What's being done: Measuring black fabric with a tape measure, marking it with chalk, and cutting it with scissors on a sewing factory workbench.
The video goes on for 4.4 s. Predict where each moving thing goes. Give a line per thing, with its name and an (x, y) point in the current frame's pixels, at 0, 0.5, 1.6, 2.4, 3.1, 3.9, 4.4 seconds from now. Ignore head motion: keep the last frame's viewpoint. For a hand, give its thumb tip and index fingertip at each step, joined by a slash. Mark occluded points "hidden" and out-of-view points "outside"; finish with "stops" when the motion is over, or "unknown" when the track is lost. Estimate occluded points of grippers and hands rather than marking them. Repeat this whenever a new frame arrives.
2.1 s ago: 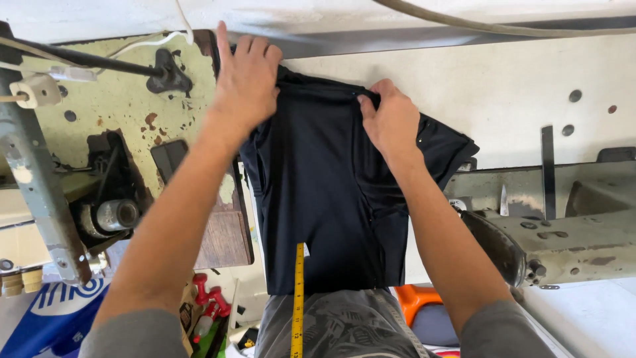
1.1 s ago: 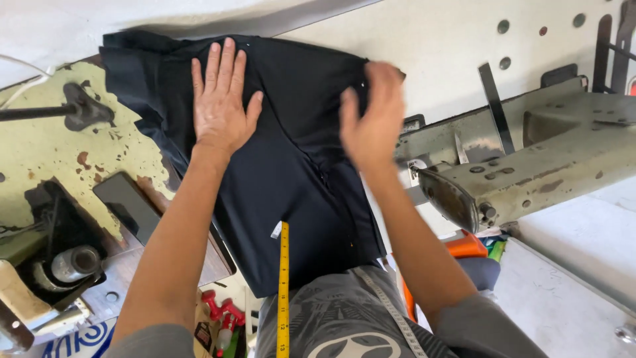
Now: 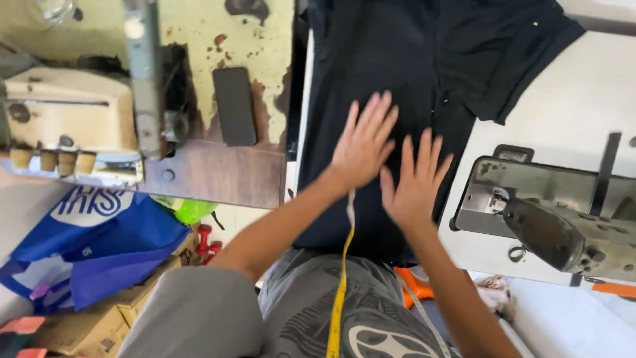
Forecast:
black shirt: (388, 104) (385, 149) (372, 208) (371, 210) (370, 202) (372, 198) (370, 188)
left hand: (393, 139)/(397, 103) (369, 177)/(369, 145) (307, 239)/(299, 242) (297, 252)/(287, 248) (306, 256)/(301, 261) (301, 259)/(285, 252) (308, 233)/(289, 230)
right hand: (384, 166)/(408, 135) (383, 192)/(404, 166) (402, 252)/(411, 253) (408, 262)/(425, 252) (412, 273)/(415, 283) (400, 254)/(428, 249) (400, 264)/(408, 258)

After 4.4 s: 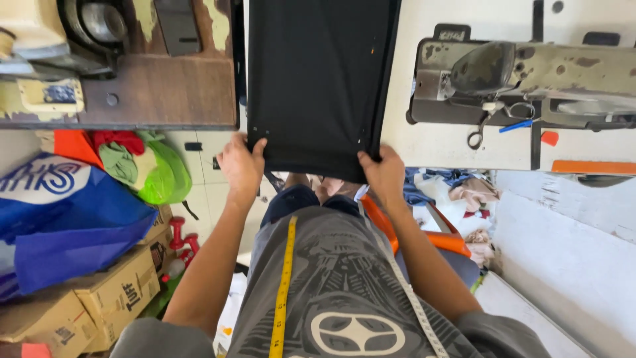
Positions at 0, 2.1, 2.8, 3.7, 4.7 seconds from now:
black shirt: (320, 75) (336, 65) outside outside outside
left hand: (266, 141)/(246, 139) outside outside outside outside
right hand: (361, 152)/(371, 151) (351, 243)/(369, 243) outside outside outside

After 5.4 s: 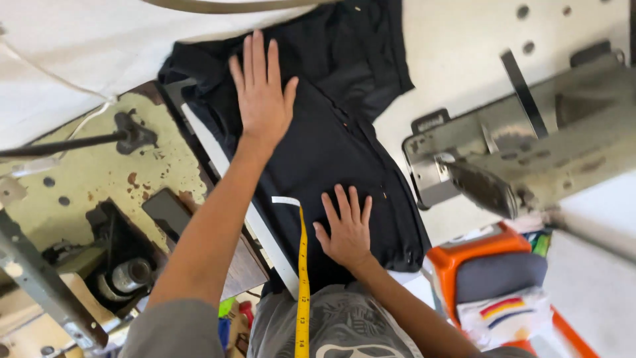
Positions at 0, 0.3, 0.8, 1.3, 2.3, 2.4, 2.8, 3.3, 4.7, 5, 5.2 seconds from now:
black shirt: (318, 144) (319, 163) (331, 182) (355, 224) (352, 231) (346, 221) (342, 197) (334, 190) (330, 178) (326, 182) (323, 185)
metal scissors: hidden hidden (494, 180) (494, 180) (494, 180) (494, 180) (494, 180) (494, 180) (494, 180) (500, 164) (483, 186)
left hand: (297, 74)/(273, 41) (317, 115)/(296, 78) (374, 230)/(380, 205) (366, 272)/(366, 253) (361, 303)/(357, 294) (371, 289)/(368, 277) (344, 233)/(344, 232) (323, 179)/(323, 145) (382, 215)/(392, 185) (382, 214)/(391, 183) (383, 206)/(390, 175)
right hand: (314, 223)/(324, 195) (319, 227)/(330, 200) (420, 292)/(433, 283) (433, 270)/(445, 264) (447, 269)/(461, 263) (447, 271)/(458, 265) (447, 292)/(456, 283) (386, 266)/(396, 250) (510, 202)/(540, 164) (525, 189)/(524, 186) (502, 221)/(502, 211)

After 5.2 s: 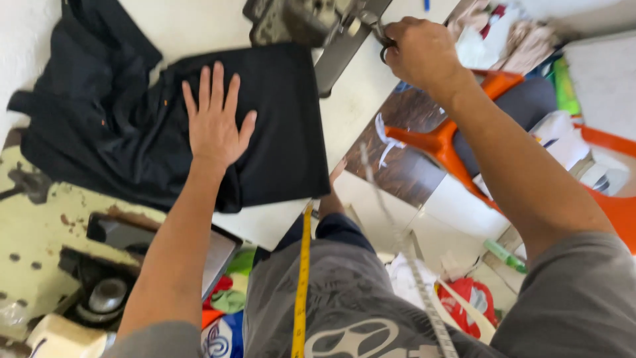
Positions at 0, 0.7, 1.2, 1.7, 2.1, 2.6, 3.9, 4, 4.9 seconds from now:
black shirt: (164, 124) (169, 131) (170, 136) (163, 149) (177, 151) (180, 149) (166, 132) (167, 133) (160, 131)
metal scissors: (376, 30) (336, 222) (343, 245) (401, 248) (342, 134) (400, 145) (348, 88) (348, 88) (346, 157)
left hand: (254, 111)/(237, 75) (264, 123)/(255, 89) (316, 147)/(313, 133) (331, 154)/(341, 140) (317, 147)/(325, 142) (271, 145)/(266, 127) (223, 129)/(201, 99) (223, 128)/(200, 99) (247, 137)/(225, 102)
right hand: (394, 50)/(393, 40) (324, 248)/(337, 260) (330, 271)/(343, 278) (391, 272)/(392, 285) (344, 167)/(367, 174) (384, 172)/(400, 182) (315, 190)/(320, 196) (316, 190)/(321, 196) (331, 179)/(335, 186)

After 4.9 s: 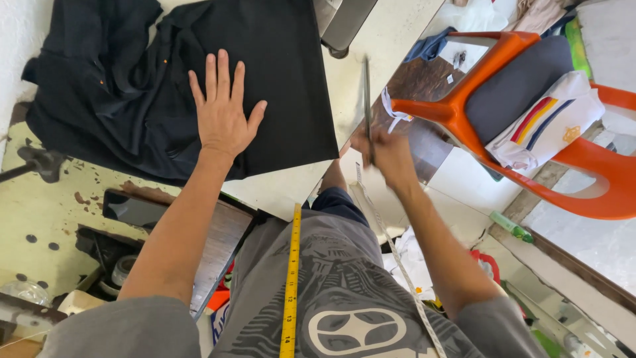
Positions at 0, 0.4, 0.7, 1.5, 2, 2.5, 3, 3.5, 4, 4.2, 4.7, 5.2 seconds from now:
black shirt: (179, 89) (180, 93) (176, 99) (170, 91) (167, 89) (169, 105) (175, 113) (174, 113) (171, 113) (172, 117) (175, 121) (172, 124)
metal scissors: (368, 114) (331, 205) (337, 191) (332, 177) (327, 165) (327, 163) (326, 170) (325, 157) (324, 154) (324, 142) (330, 138) (331, 121)
left hand: (265, 98)/(240, 61) (266, 101)/(242, 62) (264, 101)/(240, 63) (263, 100)/(239, 61) (262, 99)/(237, 61) (269, 119)/(249, 83) (273, 134)/(256, 96) (273, 133)/(257, 96) (274, 134)/(257, 96) (275, 140)/(261, 103) (278, 153)/(269, 117) (278, 153)/(268, 116)
right hand: (353, 138)/(357, 147) (327, 231)/(329, 231) (325, 214)/(331, 208) (317, 201)/(325, 200) (313, 191)/(324, 196) (309, 187)/(321, 186) (306, 191)/(317, 189) (307, 185)/(318, 180) (305, 178)/(315, 182) (301, 164)/(315, 168) (306, 155)/(319, 166) (307, 139)/(322, 149)

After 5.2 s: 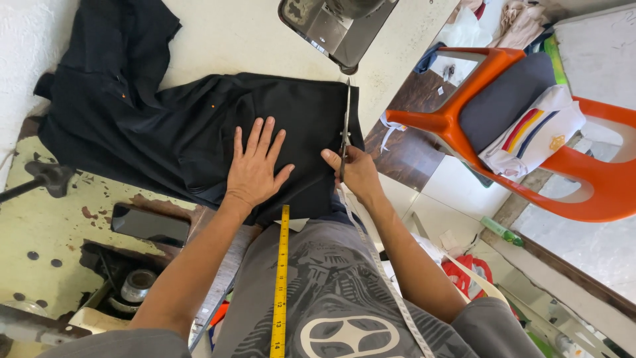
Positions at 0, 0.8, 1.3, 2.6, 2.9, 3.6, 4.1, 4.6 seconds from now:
black shirt: (199, 139) (193, 136) (196, 146) (215, 159) (224, 151) (214, 142) (230, 144) (194, 144)
metal scissors: (346, 134) (353, 123) (403, 26) (400, 10) stops
narrow black fabric strip: (356, 131) (374, 133) hidden hidden hidden hidden hidden hidden
left hand: (294, 165)/(285, 130) (293, 167)/(284, 132) (284, 130)/(251, 107) (281, 230)/(271, 239) (281, 209)/(282, 214) (295, 206)/(275, 208) (335, 229)/(320, 228) (204, 207)/(187, 210)
right hand: (323, 152)/(334, 160) (332, 139)/(345, 154) (395, 60)/(413, 28) (324, 148)/(326, 144) (333, 131)/(333, 129) (349, 118)/(346, 105) (393, 159)/(397, 148) (288, 124)/(288, 111)

